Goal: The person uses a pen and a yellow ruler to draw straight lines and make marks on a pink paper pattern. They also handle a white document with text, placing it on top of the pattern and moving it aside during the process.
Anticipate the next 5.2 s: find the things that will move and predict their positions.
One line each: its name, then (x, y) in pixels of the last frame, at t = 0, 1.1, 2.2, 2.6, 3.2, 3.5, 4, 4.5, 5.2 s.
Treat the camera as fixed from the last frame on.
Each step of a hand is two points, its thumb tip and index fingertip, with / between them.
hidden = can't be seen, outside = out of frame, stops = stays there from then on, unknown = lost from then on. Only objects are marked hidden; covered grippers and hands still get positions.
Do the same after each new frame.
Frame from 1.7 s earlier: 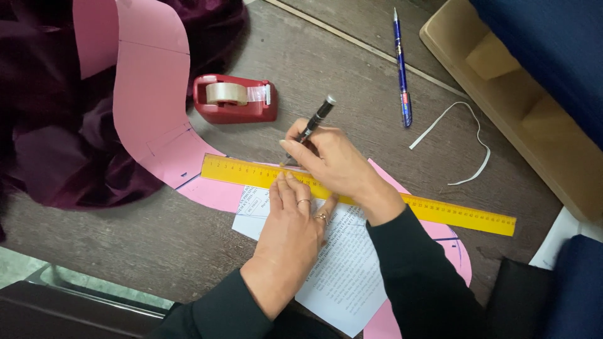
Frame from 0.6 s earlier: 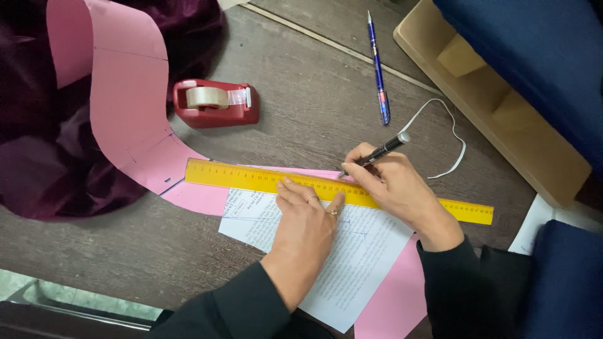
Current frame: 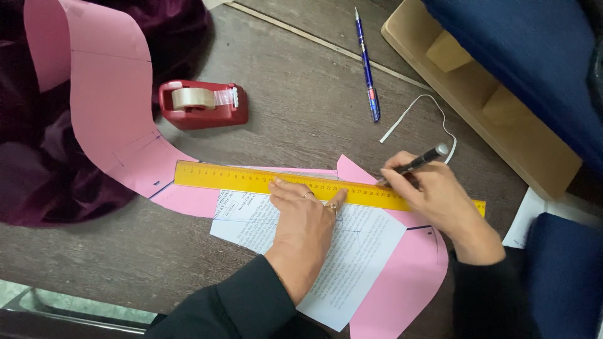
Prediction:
black pen: (413, 165) (362, 211) (363, 215) (365, 215) (365, 214) (366, 213) (373, 213) stops
left hand: (317, 205)/(345, 188) (281, 221)/(296, 188) (287, 229)/(298, 194) stops
right hand: (387, 171)/(385, 181) (347, 208)/(347, 197) (343, 209)/(348, 201) (343, 209)/(350, 199) (342, 209)/(350, 200) (343, 209)/(352, 198) (345, 209)/(360, 198) stops

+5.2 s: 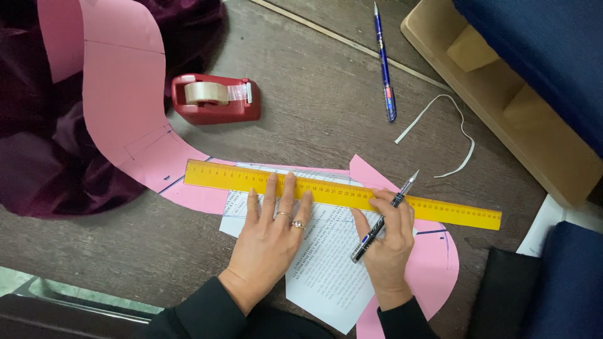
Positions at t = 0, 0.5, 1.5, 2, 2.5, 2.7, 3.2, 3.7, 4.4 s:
black pen: (384, 217) (384, 217) (384, 217) (385, 216) (385, 217) (385, 216) (385, 217) (385, 217) (405, 216)
left hand: (297, 227)/(309, 193) (297, 225)/(308, 192) (298, 226)/(308, 193) (298, 227)/(309, 193) (297, 226)/(309, 193) (297, 227)/(308, 193) (292, 229)/(309, 194) (307, 242)/(311, 197) (301, 228)/(312, 196)
right hand: (355, 210)/(371, 202) (355, 210)/(372, 202) (355, 211)/(371, 203) (355, 210)/(372, 203) (355, 210)/(372, 204) (355, 210)/(372, 203) (355, 210)/(371, 202) (355, 211)/(371, 203) (394, 199)/(396, 178)

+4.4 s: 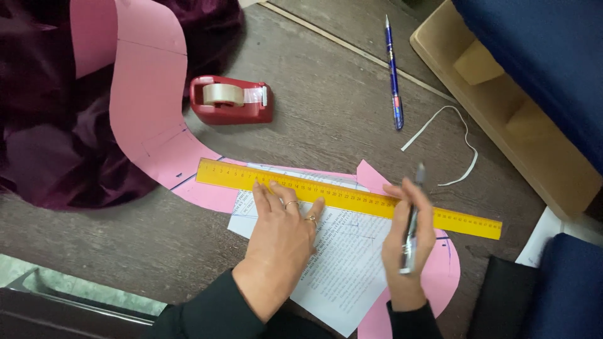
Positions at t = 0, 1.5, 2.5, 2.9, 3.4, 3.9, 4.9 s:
black pen: (413, 219) (280, 118) (330, 140) (403, 165) (440, 188) (387, 227) (380, 224)
left hand: (309, 229)/(320, 198) (307, 236)/(320, 199) (313, 219)/(328, 195) (312, 218)/(331, 193) (301, 231)/(322, 197) (300, 227)/(324, 193) (316, 215)/(331, 204)
right hand: (402, 203)/(405, 182) (258, 120)/(255, 147) (304, 149)/(308, 173) (372, 171)/(380, 198) (408, 185)/(400, 194) (371, 220)/(373, 205) (370, 218)/(370, 214)

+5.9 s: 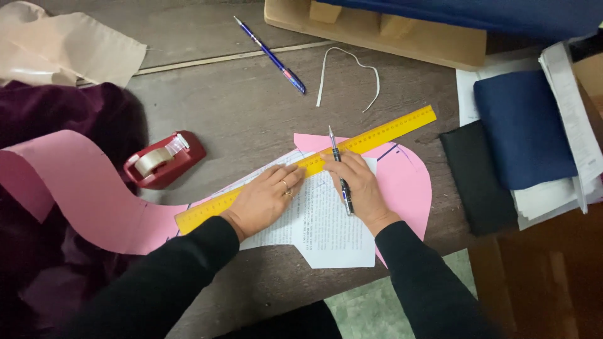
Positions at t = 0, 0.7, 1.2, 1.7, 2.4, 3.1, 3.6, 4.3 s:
yellow ruler: (307, 168) (309, 168) (310, 166) (309, 167) (313, 167) (376, 163) (474, 184) (426, 143)
black pen: (340, 170) (348, 157) (342, 144) (339, 143) (339, 149) (392, 155) (520, 205) (450, 162)
left hand: (295, 193)/(300, 185) (300, 192)/(308, 175) (300, 192)/(308, 176) (301, 196)/(308, 172) (300, 196)/(306, 166) (300, 198)/(307, 161) (302, 196)/(312, 172) (302, 199)/(315, 174)
right hand: (332, 170)/(321, 166) (335, 169)/(328, 156) (339, 166)/(335, 155) (339, 170)/(335, 155) (351, 172)/(336, 159) (400, 175)/(386, 160) (490, 215)/(503, 199) (419, 158)/(439, 159)

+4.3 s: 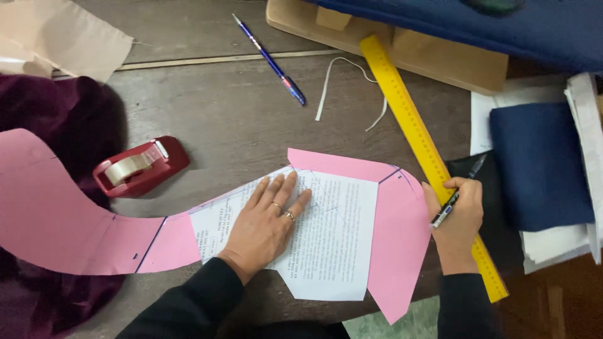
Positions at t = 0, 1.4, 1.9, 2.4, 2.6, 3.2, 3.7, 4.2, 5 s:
black pen: (458, 192) (326, 205) (316, 206) (304, 205) (303, 204) (307, 204) (306, 204) (322, 200) (384, 219)
left hand: (293, 219)/(309, 193) (297, 223)/(308, 193) (297, 222)/(302, 195) (279, 224)/(291, 196) (243, 239)/(254, 209) (206, 245)/(214, 214) (285, 216)/(289, 199) (293, 214)/(303, 188) (297, 219)/(314, 192)
right hand: (424, 184)/(446, 188) (312, 201)/(305, 193) (308, 202)/(299, 192) (295, 202)/(287, 195) (295, 201)/(287, 197) (299, 203)/(290, 195) (297, 202)/(291, 189) (310, 198)/(307, 186) (373, 209)/(368, 204)

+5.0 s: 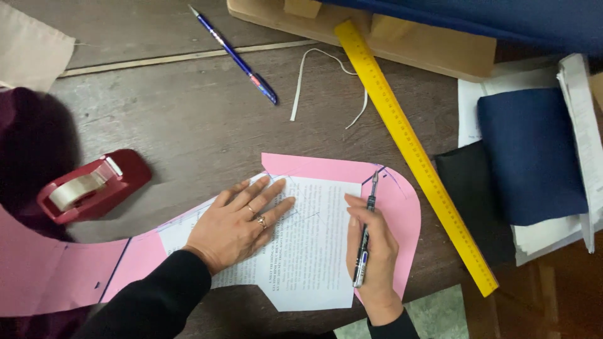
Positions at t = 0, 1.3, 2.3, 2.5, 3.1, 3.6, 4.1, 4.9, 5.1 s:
yellow ruler: (416, 158) (416, 158) (416, 158) (416, 158) (424, 168) (379, 218) (308, 228) (315, 234) (316, 235)
black pen: (367, 229) (307, 216) (310, 215) (310, 219) (455, 213) (429, 282) (348, 295) (348, 282) (343, 275)
left hand: (276, 230)/(292, 201) (276, 233)/(287, 203) (273, 228)/(289, 201) (275, 228)/(289, 203) (274, 231)/(289, 206) (273, 230)/(288, 202) (269, 225)/(278, 206) (272, 229)/(289, 202) (272, 231)/(291, 201)
right hand: (355, 218)/(349, 213) (297, 207)/(291, 203) (298, 212)/(292, 202) (298, 212)/(291, 207) (429, 222)/(445, 194) (405, 280)/(417, 260) (331, 285)/(337, 272) (320, 268)/(337, 260) (315, 260)/(334, 251)

